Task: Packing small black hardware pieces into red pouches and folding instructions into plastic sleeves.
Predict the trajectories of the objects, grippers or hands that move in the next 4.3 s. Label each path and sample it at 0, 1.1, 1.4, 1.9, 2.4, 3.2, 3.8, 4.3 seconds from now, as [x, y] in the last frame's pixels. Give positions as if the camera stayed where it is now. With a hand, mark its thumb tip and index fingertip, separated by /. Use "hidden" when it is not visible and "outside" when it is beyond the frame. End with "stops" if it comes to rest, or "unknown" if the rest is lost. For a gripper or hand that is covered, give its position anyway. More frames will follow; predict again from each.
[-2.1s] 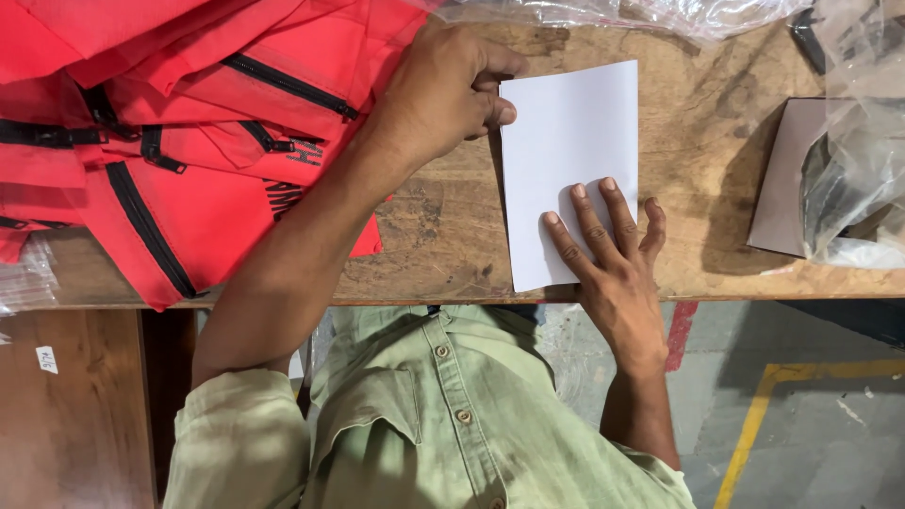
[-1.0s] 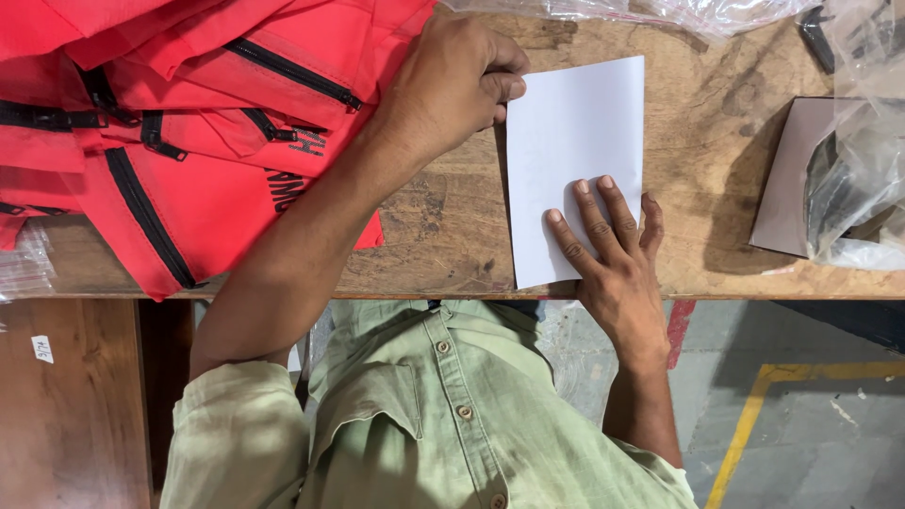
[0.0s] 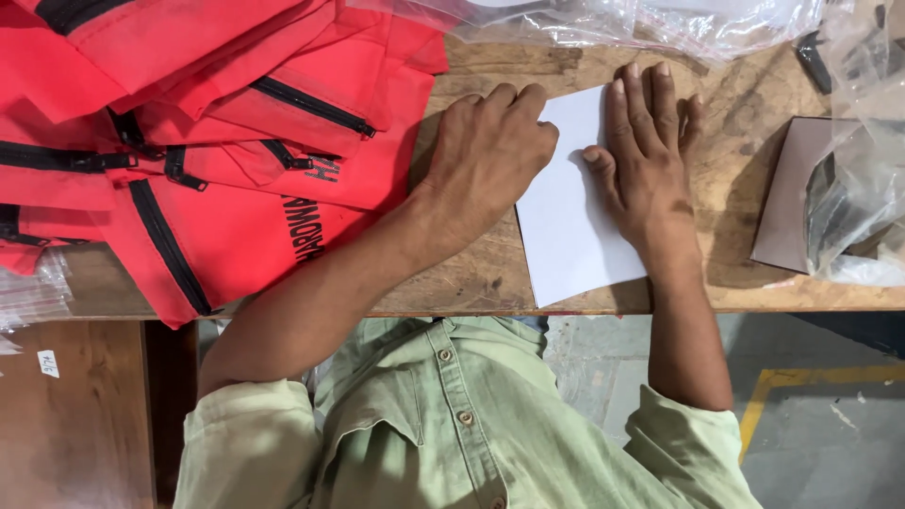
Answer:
white paper instruction sheet: [583, 195] [631, 204] [706, 127] [651, 157] [601, 175] [649, 159] [584, 157] [575, 157]
left hand: [520, 144]/[513, 148] [591, 135]/[615, 97] [585, 96]/[601, 52] [553, 228]/[591, 169] [548, 231]/[540, 165] [550, 234]/[568, 115] [532, 205]/[556, 61] [523, 194]/[547, 58]
right hand: [580, 152]/[619, 84] [696, 219]/[743, 161] [702, 193]/[700, 178] [679, 215]/[694, 192] [628, 219]/[664, 175] [650, 229]/[686, 215] [585, 231]/[591, 205] [579, 236]/[567, 202]

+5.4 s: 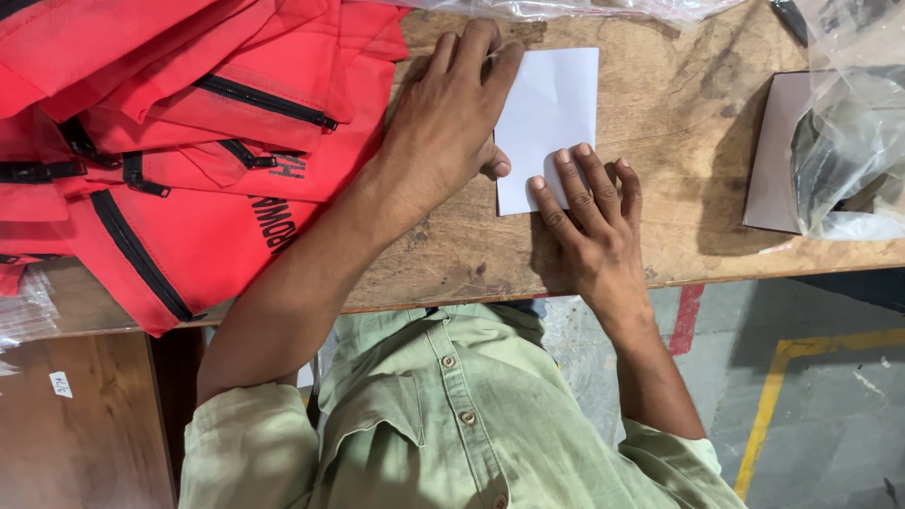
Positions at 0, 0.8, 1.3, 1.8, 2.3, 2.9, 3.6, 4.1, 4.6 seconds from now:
white paper instruction sheet: [544, 130] [547, 135] [545, 133] [543, 135] [546, 130] [558, 140] [567, 175] [587, 273] [581, 241]
red HARDWARE zipper pouch: hidden hidden hidden hidden hidden hidden hidden outside [599, 31]
left hand: [501, 174]/[519, 46] [525, 176]/[567, 140] [525, 175]/[567, 141] [522, 176]/[565, 143] [530, 175]/[567, 139] [535, 163]/[579, 108] [524, 139]/[539, 126] [547, 213]/[566, 211] [575, 209]/[589, 186]
right hand: [551, 217]/[533, 183] [605, 252]/[587, 221] [605, 237]/[597, 204] [588, 202]/[586, 144] [583, 201]/[597, 145] [570, 184]/[609, 184] unknown

